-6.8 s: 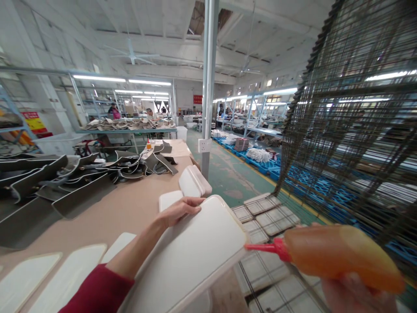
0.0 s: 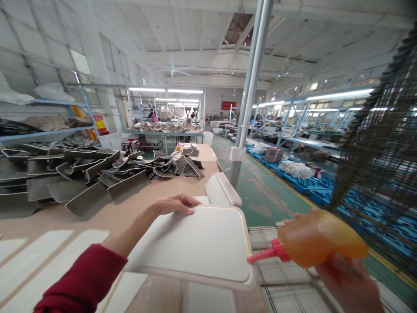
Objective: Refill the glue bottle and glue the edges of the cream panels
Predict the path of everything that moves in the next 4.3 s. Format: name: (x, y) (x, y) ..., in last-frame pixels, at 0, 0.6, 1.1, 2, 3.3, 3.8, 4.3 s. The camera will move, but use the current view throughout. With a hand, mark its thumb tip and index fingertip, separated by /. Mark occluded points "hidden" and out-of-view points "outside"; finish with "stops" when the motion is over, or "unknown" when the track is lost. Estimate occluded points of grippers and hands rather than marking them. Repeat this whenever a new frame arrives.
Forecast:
amber glue bottle with red nozzle: (316, 239) (316, 242) (317, 245) (291, 243) (283, 253) (284, 259) hidden
cream rounded panel: (192, 243) (192, 239) (198, 240) (196, 242) (208, 228) (209, 223) (205, 220)
left hand: (196, 215)/(206, 215) (193, 211)/(202, 206) (196, 215)/(203, 209) (195, 214)/(202, 208) (203, 201)/(205, 198) (203, 197)/(204, 195) (200, 194)/(200, 192)

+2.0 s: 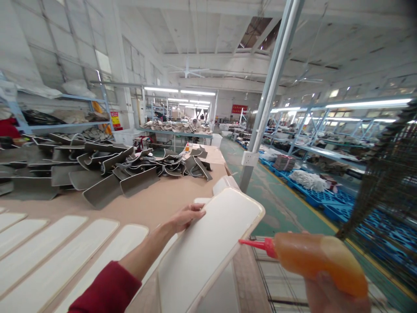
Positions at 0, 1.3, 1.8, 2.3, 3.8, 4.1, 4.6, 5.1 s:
amber glue bottle with red nozzle: (314, 258) (302, 267) (302, 275) hidden (275, 270) (289, 235) (322, 258) (361, 284)
cream rounded panel: (207, 243) (219, 231) (219, 226) (216, 222) (229, 229) (234, 234) (233, 224) (227, 236)
left hand: (208, 215)/(213, 210) (215, 203)/(216, 200) (215, 198)/(215, 197) (212, 195)/(211, 193) (226, 213)/(226, 203) (231, 215)/(231, 203) (225, 212)/(224, 199) (214, 219)/(220, 209)
right hand: (317, 263)/(329, 246) (311, 274)/(314, 248) (304, 285)/(307, 256) unknown

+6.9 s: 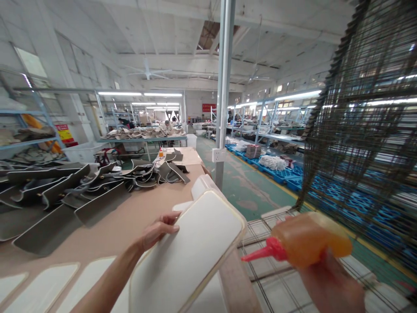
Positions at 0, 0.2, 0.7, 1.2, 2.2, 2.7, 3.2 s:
amber glue bottle with red nozzle: (308, 240) (307, 234) (308, 217) (303, 238) (343, 252) outside hidden
cream rounded panel: (188, 254) (188, 251) (185, 254) (188, 252) (222, 246) (269, 282) outside
left hand: (179, 232)/(189, 217) (179, 232)/(189, 216) (177, 232)/(191, 219) (179, 230)/(190, 216) (213, 226)/(218, 212) (255, 252)/(257, 230) (314, 277)/(309, 248)
right hand: (318, 242)/(307, 225) (317, 234)/(321, 222) (312, 222)/(315, 201) (313, 239)/(313, 220) (346, 256)/(365, 249) outside unknown

